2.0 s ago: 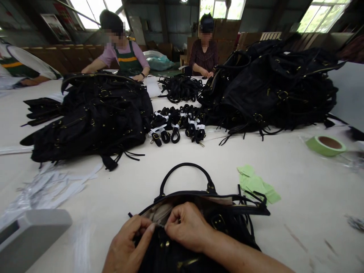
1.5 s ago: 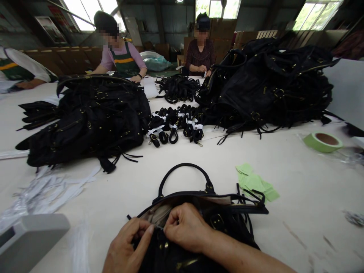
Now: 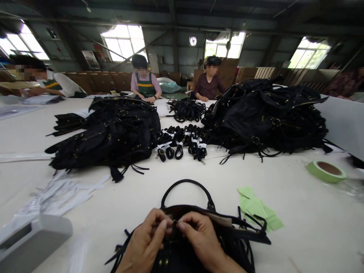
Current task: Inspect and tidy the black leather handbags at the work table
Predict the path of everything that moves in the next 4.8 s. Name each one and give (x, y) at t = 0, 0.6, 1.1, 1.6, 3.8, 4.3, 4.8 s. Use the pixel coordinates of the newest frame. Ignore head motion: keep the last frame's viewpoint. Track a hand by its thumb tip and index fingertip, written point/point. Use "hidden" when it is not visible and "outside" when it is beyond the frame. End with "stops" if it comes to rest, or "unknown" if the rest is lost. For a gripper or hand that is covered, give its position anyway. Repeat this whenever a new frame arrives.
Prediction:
black leather handbag with gold buckles: (188, 244) (180, 247) (179, 247) (179, 246) (165, 177) (181, 202) (187, 201)
left hand: (168, 219)/(169, 224) (170, 224)/(172, 234) (171, 226)/(175, 233) (172, 227)/(176, 233) unknown
right hand: (179, 222)/(177, 224) (179, 221)/(176, 223) (177, 224)/(174, 227) (177, 226)/(173, 227) (241, 179)/(245, 182) (256, 248)/(254, 239) outside/(257, 272)

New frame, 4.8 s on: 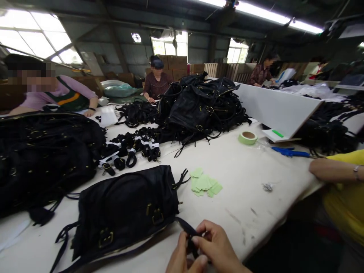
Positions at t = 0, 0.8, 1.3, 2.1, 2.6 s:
black leather handbag with gold buckles: (126, 209) (128, 210) (130, 213) (131, 219) (137, 210)
right hand: (194, 237)/(195, 236) (199, 216)/(199, 223) (193, 230)/(191, 233) outside outside

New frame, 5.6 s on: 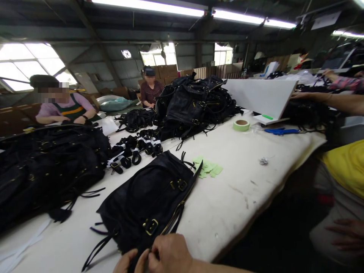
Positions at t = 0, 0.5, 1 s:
black leather handbag with gold buckles: (148, 203) (149, 203) (147, 195)
right hand: (151, 256)/(154, 257) (183, 212)/(187, 206) (184, 208)/(184, 206)

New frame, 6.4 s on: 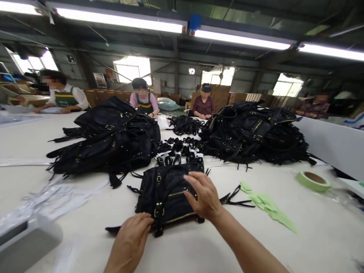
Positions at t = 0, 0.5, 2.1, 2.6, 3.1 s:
black leather handbag with gold buckles: (171, 193) (174, 193) (178, 196) (175, 195) (182, 193)
left hand: (149, 227)/(153, 223) (164, 223)/(164, 216) (220, 200)/(225, 204) (216, 201)/(214, 205) (142, 227)/(140, 222)
right hand: (187, 194)/(185, 181) outside (226, 194)/(226, 198) (225, 190)/(225, 198) (232, 184)/(231, 191)

